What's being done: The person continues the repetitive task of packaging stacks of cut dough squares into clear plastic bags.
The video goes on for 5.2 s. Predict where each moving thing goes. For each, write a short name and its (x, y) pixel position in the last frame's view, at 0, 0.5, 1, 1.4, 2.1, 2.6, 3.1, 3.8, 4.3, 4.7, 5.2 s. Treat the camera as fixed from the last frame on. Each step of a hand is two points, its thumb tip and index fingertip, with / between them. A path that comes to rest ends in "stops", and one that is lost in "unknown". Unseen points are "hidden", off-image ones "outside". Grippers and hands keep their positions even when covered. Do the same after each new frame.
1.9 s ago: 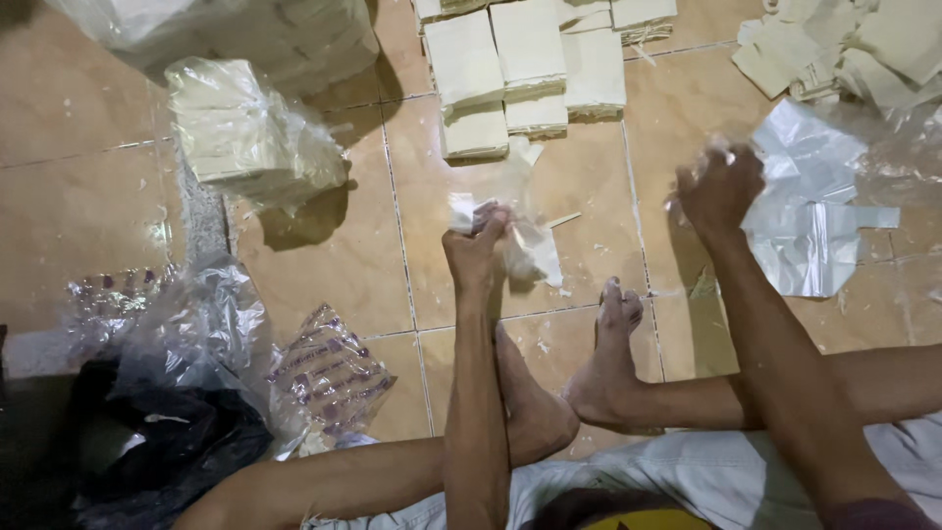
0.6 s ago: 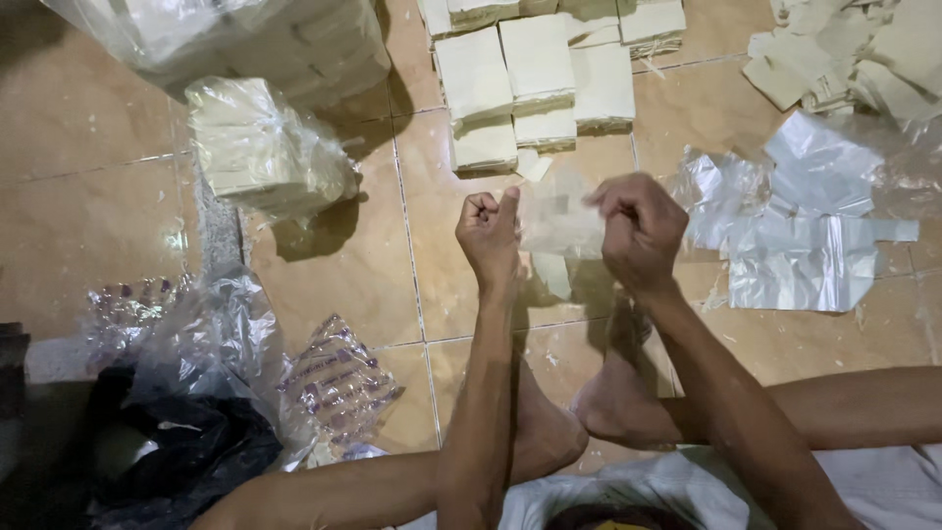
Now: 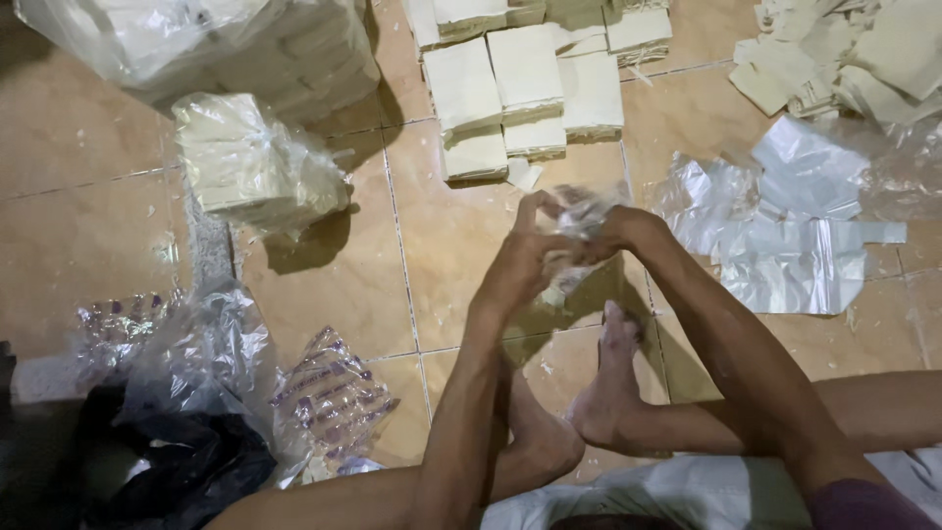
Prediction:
clear plastic bag: (580, 224) (533, 244) (507, 212) (502, 217) (528, 220) (560, 236) (505, 260) (479, 274) (480, 279) (498, 277) (497, 285)
stack of dough squares: (592, 94) (592, 94) (587, 85) (616, 109) (520, 225) (537, 226) (487, 270) (454, 278) (461, 287) (482, 294) (493, 299)
left hand: (581, 268)/(582, 241) (488, 267)/(512, 229) (463, 265)/(489, 222) (461, 266)/(483, 217) (608, 261)/(633, 212) (587, 320)/(569, 288) (530, 202)/(502, 202) (496, 245)/(495, 241) (520, 207)/(527, 200) (514, 234)/(496, 195) (525, 231)/(531, 216)
right hand: (597, 283)/(605, 254) (600, 78)/(640, 72) (573, 96)/(609, 95) (607, 121)/(628, 107) (546, 269)/(574, 213) (525, 208)/(549, 195) (525, 233)/(502, 229) (521, 275)/(504, 277) (514, 306)/(511, 292) (548, 225)/(550, 233) (510, 236)/(507, 227)

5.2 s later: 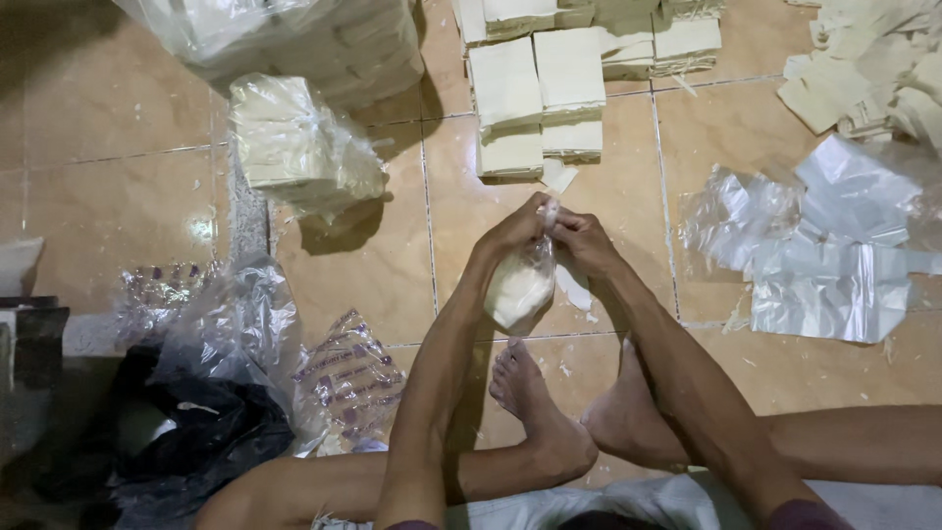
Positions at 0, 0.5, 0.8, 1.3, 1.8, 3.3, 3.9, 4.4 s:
clear plastic bag: (523, 280) (524, 282) (520, 284) (507, 271) (526, 281) (528, 280) (535, 276) (500, 279)
stack of dough squares: (520, 291) (519, 292) (517, 291) (489, 276) (524, 286) (525, 287) (534, 282) (499, 282)
clear plastic bag: (736, 218) (736, 218) (736, 218) (736, 218) (736, 218) (736, 218) (736, 218) (626, 226)
left hand: (554, 229)/(561, 215) (539, 231)/(529, 215) (541, 224)/(538, 219) (572, 248)/(544, 242) (510, 233)/(503, 246) (538, 248)/(538, 241) (529, 251)/(523, 249) (570, 233)/(578, 249)
right hand: (541, 231)/(538, 223) (551, 236)/(551, 235) (548, 242)/(543, 242) (562, 232)/(560, 234) (554, 256)/(550, 260) (544, 254)/(541, 254) (619, 241)/(639, 240) (654, 208)/(655, 206)

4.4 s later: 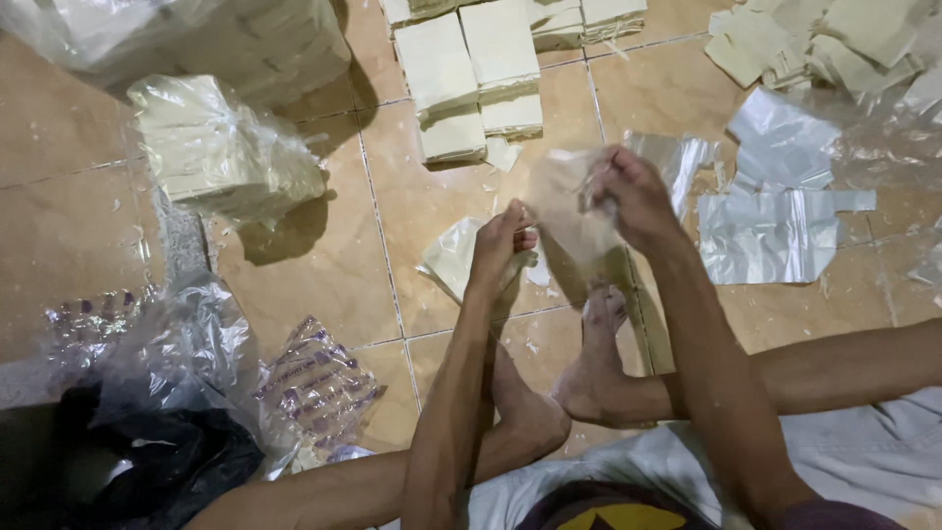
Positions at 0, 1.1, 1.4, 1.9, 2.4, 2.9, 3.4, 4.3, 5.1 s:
clear plastic bag: (574, 203) (582, 207) (583, 190) (546, 245) (536, 248) (522, 229) (517, 226) (472, 202) (444, 185)
stack of dough squares: (500, 44) (500, 44) (500, 44) (500, 44) (500, 44) (500, 44) (500, 44) (494, 37) (555, 165)
left hand: (519, 216)/(530, 230) (511, 212)/(529, 216) (533, 217)/(528, 231) (555, 238)/(551, 241) (550, 220)/(542, 232) (480, 222)/(468, 240) (484, 220)/(485, 225) (426, 250)/(457, 220) (409, 238)/(432, 207)
right hand: (596, 183)/(596, 181) (638, 150)/(633, 147) (641, 148)/(640, 154) (563, 210)/(561, 210) (546, 238)/(542, 241) (581, 200)/(577, 208) (547, 244)/(544, 223) (506, 106)/(484, 39) (575, 196)/(568, 178)

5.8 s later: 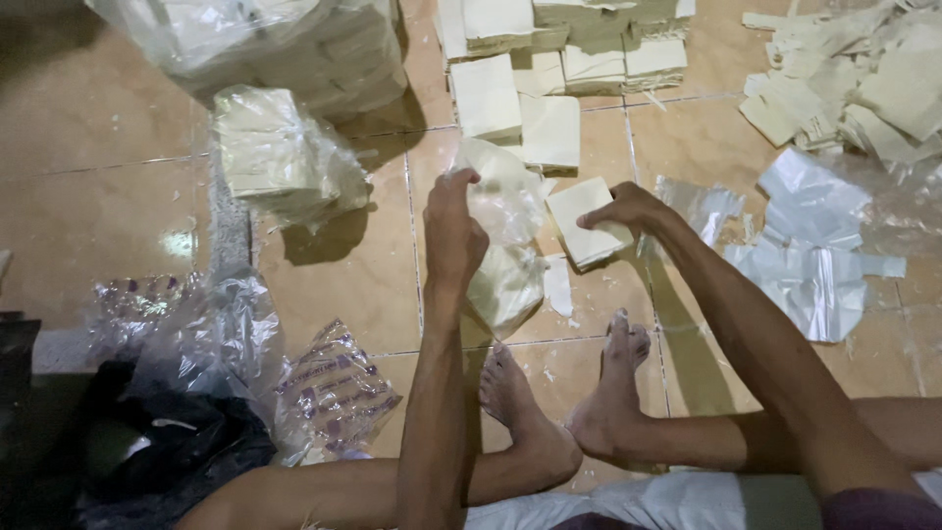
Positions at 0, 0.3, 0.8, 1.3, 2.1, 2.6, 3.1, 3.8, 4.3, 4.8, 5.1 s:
clear plastic bag: (500, 194) (500, 190) (571, 155) (592, 193) (535, 284) (527, 273) (526, 269) (517, 279) (517, 285) (515, 275) (507, 280)
stack of dough squares: (587, 222) (573, 228) (629, 162) (594, 179) (518, 299) (502, 279) (511, 275) (513, 289) (513, 293) (502, 278) (501, 287)
left hand: (457, 229)/(479, 188) (455, 224)/(473, 178) (563, 215)/(580, 131) (571, 253)/(568, 207) (575, 190)/(569, 187) (557, 201)/(558, 184) (554, 218)/(537, 184) (548, 229)/(545, 215) (539, 227)/(539, 223) (563, 256)/(530, 221) (556, 250)/(531, 257)
right hand: (574, 238)/(594, 223) (564, 255)/(571, 221) (595, 207)/(639, 163) (550, 270)/(542, 244) (515, 290)/(507, 275) (553, 253)/(551, 251) (586, 229)/(578, 217) (552, 226)/(552, 222) (548, 243)/(543, 238) (557, 239)/(555, 238) (543, 241)/(538, 240)

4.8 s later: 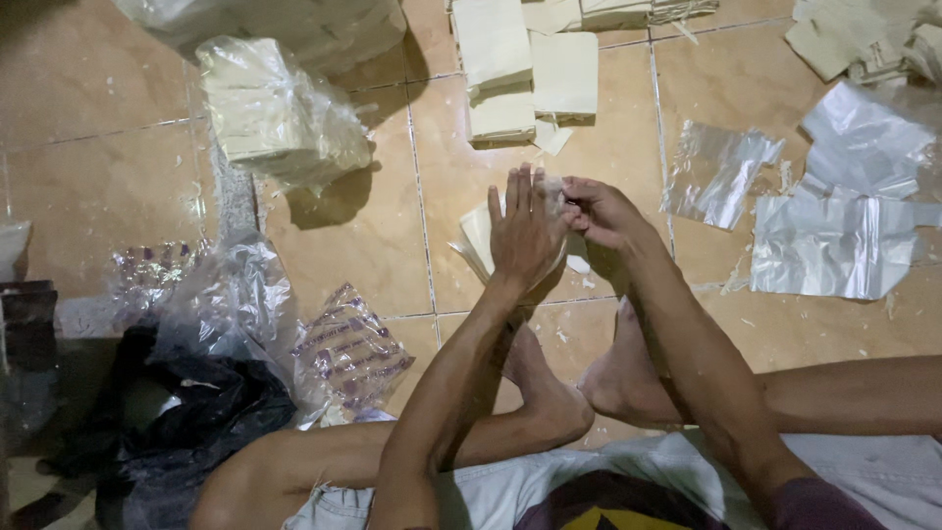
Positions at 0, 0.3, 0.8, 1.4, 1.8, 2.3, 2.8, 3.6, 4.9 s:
clear plastic bag: (523, 238) (513, 246) (513, 255) (507, 258) (512, 247) (515, 255) (518, 237) (476, 237) (476, 237)
stack of dough squares: (508, 243) (506, 253) (512, 262) (506, 264) (511, 255) (514, 261) (517, 244) (475, 240) (475, 240)
clear plastic bag: (720, 174) (720, 174) (720, 174) (720, 174) (720, 174) (720, 174) (720, 174) (607, 183) (568, 200)
clear plastic bag: hidden hidden hidden hidden hidden hidden hidden (653, 169) (733, 151)
left hand: (573, 218)/(536, 180) (565, 211)/(539, 218) (507, 190)/(508, 207) (521, 211)/(534, 188) (528, 213)/(525, 189) (528, 219)/(525, 212) (502, 214)/(504, 211) (563, 222)/(565, 206) (565, 213)/(554, 211)
right hand: (568, 199)/(566, 197) (552, 201)/(546, 200) (543, 218)/(539, 228) (523, 227)/(518, 224) (540, 210)/(547, 204) (537, 219)/(532, 220) (597, 183)/(633, 182) (656, 137)/(643, 128) (809, 155)/(826, 151)

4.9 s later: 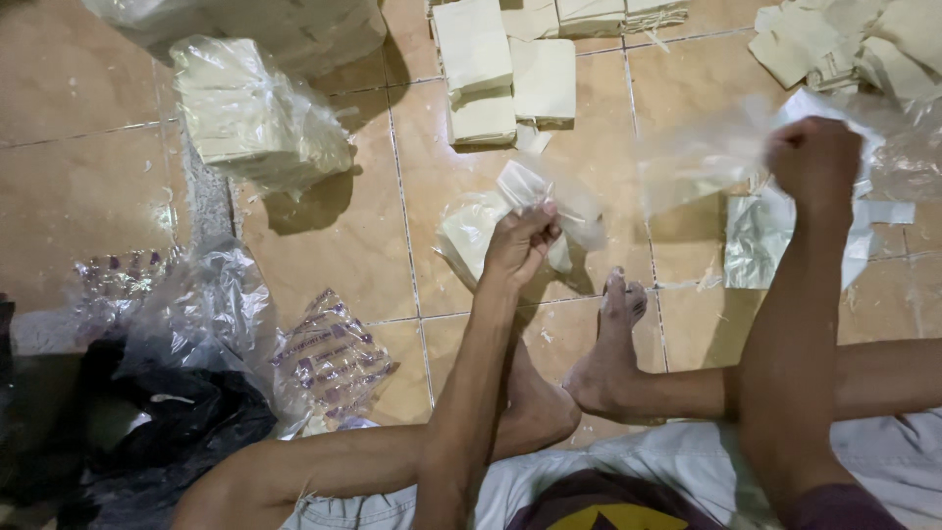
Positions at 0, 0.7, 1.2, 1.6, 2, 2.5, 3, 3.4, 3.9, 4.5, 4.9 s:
clear plastic bag: (551, 203) (547, 221) (541, 214) (550, 215) (541, 214) (502, 178) (482, 169) (547, 147) (543, 173) (620, 180) (522, 203)
stack of dough squares: (543, 81) (543, 81) (543, 81) (543, 81) (543, 81) (535, 75) (557, 63) (665, 89) (541, 170) (608, 145) (515, 197)
clear plastic bag: (706, 155) (735, 155) stops
left hand: (549, 215)/(537, 214) (555, 218)/(544, 234) (551, 218)/(534, 225) (512, 193)/(495, 212) (502, 208)/(513, 212) (436, 235)/(470, 199) (420, 235)/(442, 186) (521, 190)/(533, 109) (674, 237)/(692, 192) (636, 315)/(643, 299) (626, 180)/(608, 193)
right hand: (776, 159)/(791, 154) (566, 213)/(561, 206) (572, 204)/(571, 201) (601, 195)/(591, 198) (561, 224)/(563, 206) (533, 76)/(558, 74) (552, 95)/(567, 58) (617, 147)/(707, 84) (587, 204)/(583, 167) (555, 196)/(605, 155) (541, 211)/(557, 186)

